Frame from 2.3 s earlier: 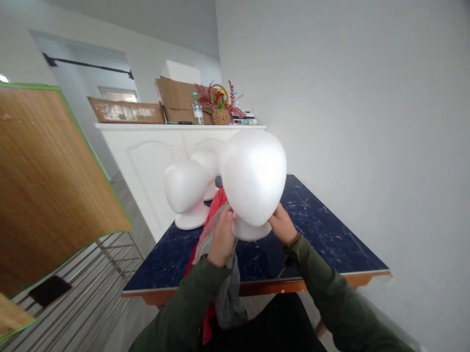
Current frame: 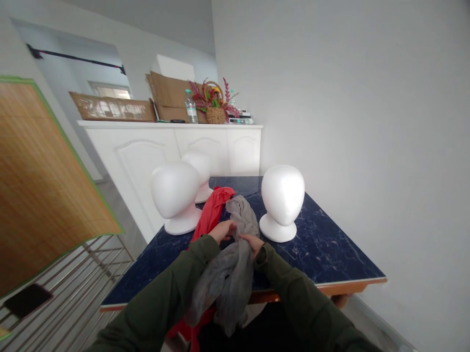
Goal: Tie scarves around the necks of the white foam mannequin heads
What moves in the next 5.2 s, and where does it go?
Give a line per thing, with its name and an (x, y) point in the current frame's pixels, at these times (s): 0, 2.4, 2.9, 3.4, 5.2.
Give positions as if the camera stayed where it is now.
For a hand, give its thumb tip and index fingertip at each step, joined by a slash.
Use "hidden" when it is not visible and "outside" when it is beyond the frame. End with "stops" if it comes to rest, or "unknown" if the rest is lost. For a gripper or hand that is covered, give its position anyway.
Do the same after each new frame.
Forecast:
gray scarf: (236, 259) (310, 203) (307, 222) (281, 245) (276, 244)

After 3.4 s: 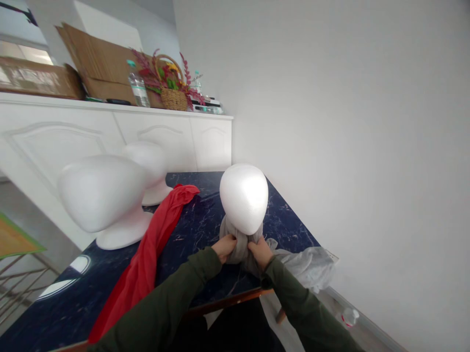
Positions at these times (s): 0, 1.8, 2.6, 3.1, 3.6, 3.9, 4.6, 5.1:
gray scarf: (242, 248) (238, 248) (235, 256) (237, 263) (232, 268) (232, 270) (236, 258) (242, 262)
right hand: (248, 244)/(246, 235) (260, 245)/(255, 238) (239, 252)/(235, 251) (250, 283)/(251, 270) (286, 344)/outside (247, 259)/(240, 269) (237, 237)/(232, 238) (247, 229)/(246, 234)

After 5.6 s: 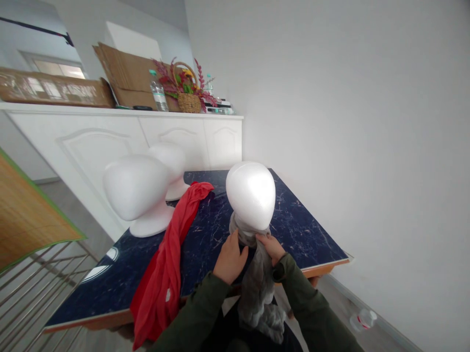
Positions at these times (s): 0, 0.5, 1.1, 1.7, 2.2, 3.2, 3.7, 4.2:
white foam mannequin head: (251, 198) (251, 198) (251, 198) (251, 198) (257, 200) (279, 163) stops
gray scarf: (257, 254) (270, 263) (268, 255) (264, 259) (267, 259) (297, 205) (296, 207) (301, 208)
left hand: (247, 248)/(241, 233) (247, 241)/(244, 228) (270, 259)/(271, 266) (259, 267)/(257, 279) (261, 228)/(254, 214) (281, 181)/(274, 173) (276, 186)/(269, 174) (278, 197)/(272, 185)
right hand: (255, 236)/(254, 237) (256, 249)/(255, 249) (262, 236)/(257, 241) (262, 231)/(261, 239) (268, 226)/(263, 228) unknown

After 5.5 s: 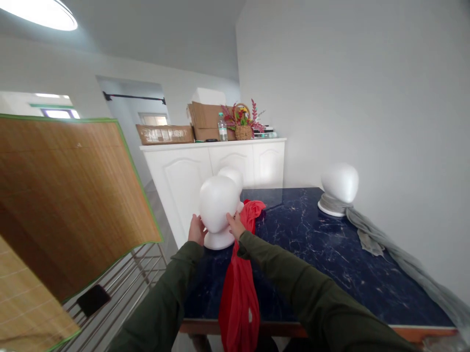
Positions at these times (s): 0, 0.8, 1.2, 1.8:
white foam mannequin head: (219, 207) (313, 221) (317, 223) (323, 226)
coral red scarf: (239, 274) (239, 274) (239, 274) (250, 264)
left hand: (195, 216)/(208, 213) (296, 237)/(291, 226) (286, 234)/(282, 228) (244, 284)/(243, 290)
right hand: (225, 214)/(232, 207) (338, 238)/(330, 224) (334, 243)/(331, 232) (333, 318)/(325, 294)

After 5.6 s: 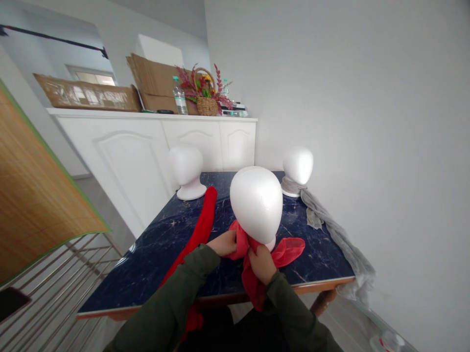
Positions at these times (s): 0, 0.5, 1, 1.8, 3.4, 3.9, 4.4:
coral red scarf: (245, 252) (243, 249) (238, 240) (234, 243) (243, 241) stops
right hand: (249, 247)/(242, 247) (248, 247)/(246, 253) (241, 249)/(238, 237) (242, 242)/(241, 240) (245, 254)/(245, 257) (249, 246)/(248, 250) (248, 251)/(240, 245)

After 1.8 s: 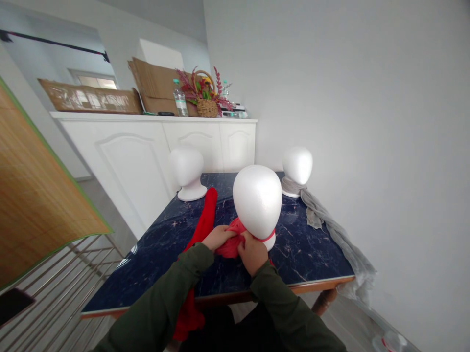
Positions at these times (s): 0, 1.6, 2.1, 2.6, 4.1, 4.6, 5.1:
white foam mannequin head: (257, 204) (257, 204) (257, 204) (257, 204) (257, 204) (257, 204) (267, 206)
coral red scarf: (234, 242) (243, 241) (247, 238) (246, 239) (244, 244) (242, 255) (247, 241)
left hand: (236, 232)/(234, 239) (244, 240)/(248, 244) (238, 233)/(235, 230) (239, 235)/(236, 230) (242, 244)/(242, 254) (251, 237)/(246, 231) (251, 242)/(241, 240)
right hand: (242, 242)/(241, 240) (245, 254)/(245, 256) (249, 245)/(248, 249) (248, 250)/(240, 244) (247, 225)/(245, 235) (242, 244)/(233, 245) (278, 247)/(285, 236)

